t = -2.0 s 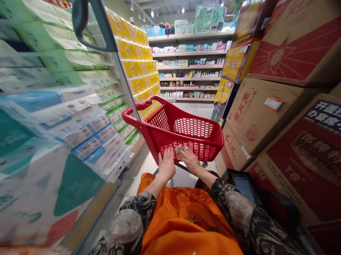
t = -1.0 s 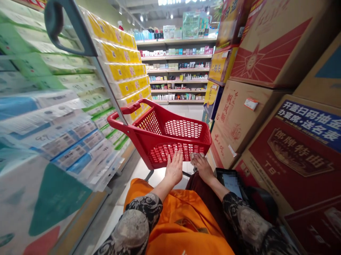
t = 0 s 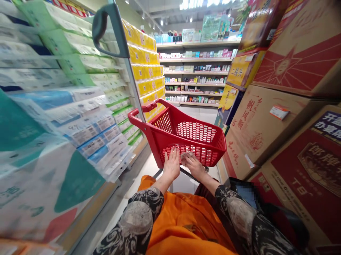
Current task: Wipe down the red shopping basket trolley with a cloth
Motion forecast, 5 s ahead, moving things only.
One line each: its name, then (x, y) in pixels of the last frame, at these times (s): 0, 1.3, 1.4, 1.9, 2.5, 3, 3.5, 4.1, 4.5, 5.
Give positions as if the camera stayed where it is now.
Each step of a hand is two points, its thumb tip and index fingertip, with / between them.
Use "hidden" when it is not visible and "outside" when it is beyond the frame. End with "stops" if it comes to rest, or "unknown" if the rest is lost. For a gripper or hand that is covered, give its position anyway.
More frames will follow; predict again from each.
red shopping basket trolley: (181, 136) (179, 137) (179, 136) (177, 136) (179, 136) (183, 135) (189, 136) (188, 140) (189, 136) (190, 133)
small white cloth: (186, 157) (156, 134) (159, 141) (166, 130) (192, 140) (201, 135) (170, 132) (175, 83) (175, 104) (181, 126)
left hand: (177, 163)/(178, 150) (153, 154)/(152, 142) (151, 156)/(150, 143) (153, 136)/(154, 124) (158, 140)/(158, 125) (168, 147)/(170, 132) (159, 134)/(159, 127) (163, 136)/(157, 121) (160, 132)/(161, 124) (170, 135)/(169, 127)
right hand: (188, 162)/(181, 158) (160, 141)/(153, 135) (160, 147)/(155, 143) (166, 136)/(163, 129) (194, 146)/(191, 137) (201, 141)/(199, 132) (175, 141)/(170, 130) (181, 100)/(167, 88) (183, 115)/(172, 104) (183, 137)/(177, 128)

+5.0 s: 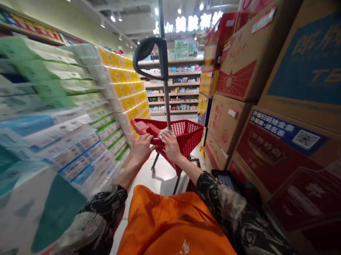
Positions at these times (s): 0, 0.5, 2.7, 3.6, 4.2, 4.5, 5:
red shopping basket trolley: (172, 139) (173, 141) (163, 146) hidden (167, 141) stops
small white cloth: (164, 134) (183, 134) (180, 132) (175, 129) (181, 129) (164, 131) (160, 134)
left hand: (155, 142)/(154, 136) (159, 138)/(154, 130) (143, 144)/(136, 135) unknown
right hand: (166, 142)/(160, 136) (184, 134)/(178, 133) (182, 134)/(178, 130) (174, 131)/(172, 128) (178, 131)/(176, 127) (167, 137)/(163, 130) (164, 139)/(161, 130)

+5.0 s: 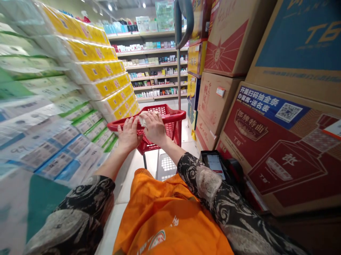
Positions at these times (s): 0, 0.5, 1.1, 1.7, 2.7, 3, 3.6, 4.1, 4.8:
small white cloth: (143, 120) (158, 114) (146, 117) (133, 121) (148, 116) (161, 112) (158, 117) (152, 118) (161, 118)
left hand: (141, 134)/(137, 118) (140, 133)/(137, 118) (139, 134)/(135, 119) (132, 136)/(127, 122) (132, 137)/(128, 123) (132, 136)/(128, 123) (160, 116)/(157, 112) (151, 123)/(150, 115) (157, 123)/(159, 115)
right hand: (148, 126)/(143, 116) (161, 120)/(156, 113) (153, 122)/(147, 115) (141, 126)/(135, 120) (154, 122)/(149, 115) (165, 119)/(160, 113) (158, 129)/(159, 109) (168, 122)/(166, 113) (169, 121)/(167, 115)

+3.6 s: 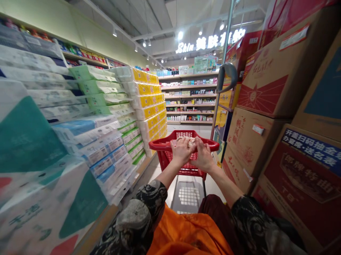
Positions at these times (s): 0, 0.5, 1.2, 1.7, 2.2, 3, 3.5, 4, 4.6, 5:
small white cloth: (191, 144) (186, 144) (194, 145) (192, 144) (179, 144) (170, 145) (180, 147) (182, 145) (189, 152) (204, 153)
left hand: (194, 144)/(191, 139) (184, 148)/(184, 140) (189, 149)/(192, 142) (187, 150)/(191, 143) (180, 147)/(180, 142) (172, 146)/(173, 144) (179, 151)/(181, 147) (183, 146)/(186, 143) (189, 155)/(189, 149) (201, 157)/(203, 151)
right hand: (189, 155)/(193, 137) (199, 150)/(198, 141) (200, 150)/(199, 143) (199, 149)/(198, 142) (195, 149)/(192, 141) (204, 147)/(204, 140) (192, 147)/(187, 144) (193, 146)/(191, 146) (205, 150)/(207, 153) (210, 151)/(209, 151)

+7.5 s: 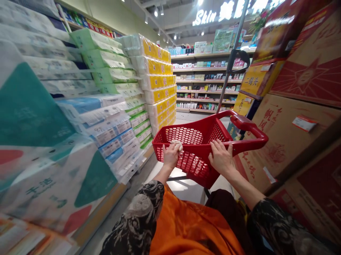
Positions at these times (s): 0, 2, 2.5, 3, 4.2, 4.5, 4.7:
red shopping basket trolley: (201, 146) (208, 143) stops
small white cloth: (177, 146) (154, 145) (160, 154) (188, 144) (189, 143) (181, 148) (166, 151)
left hand: (182, 150)/(185, 145) (155, 161)/(156, 157) (155, 166)/(154, 156) (160, 162)/(161, 152) (168, 161)/(168, 150) (162, 168)/(161, 157) (161, 173)/(160, 161)
right hand: (209, 153)/(206, 143) (158, 152)/(151, 149) (164, 159)/(158, 157) (190, 146)/(185, 142) (191, 143)/(188, 139) (182, 148)/(177, 143) (169, 157)/(163, 153)

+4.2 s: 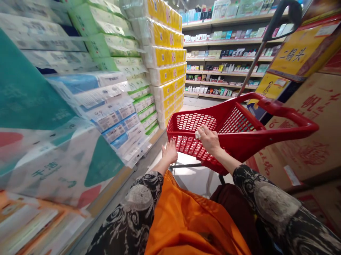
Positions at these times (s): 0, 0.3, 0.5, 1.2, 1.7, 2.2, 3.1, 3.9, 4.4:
small white cloth: (199, 134) (190, 139) (172, 141) (187, 151) (194, 151) (203, 152) (220, 154) (232, 157) (236, 160)
left hand: (175, 152)/(174, 140) (168, 159)/(166, 146) (167, 163)/(166, 150) (177, 163)/(178, 150) (186, 162)/(186, 148) (194, 162)/(194, 149) (214, 170)/(215, 156) (217, 166)/(219, 150) (221, 166)/(224, 150)
right hand: (201, 135)/(198, 129) (191, 140)/(186, 133) (175, 147)/(169, 143) (188, 154)/(182, 152) (194, 154)/(188, 151) (203, 156)/(197, 152) (222, 161)/(215, 156) (236, 159)/(227, 153) (239, 164)/(231, 158)

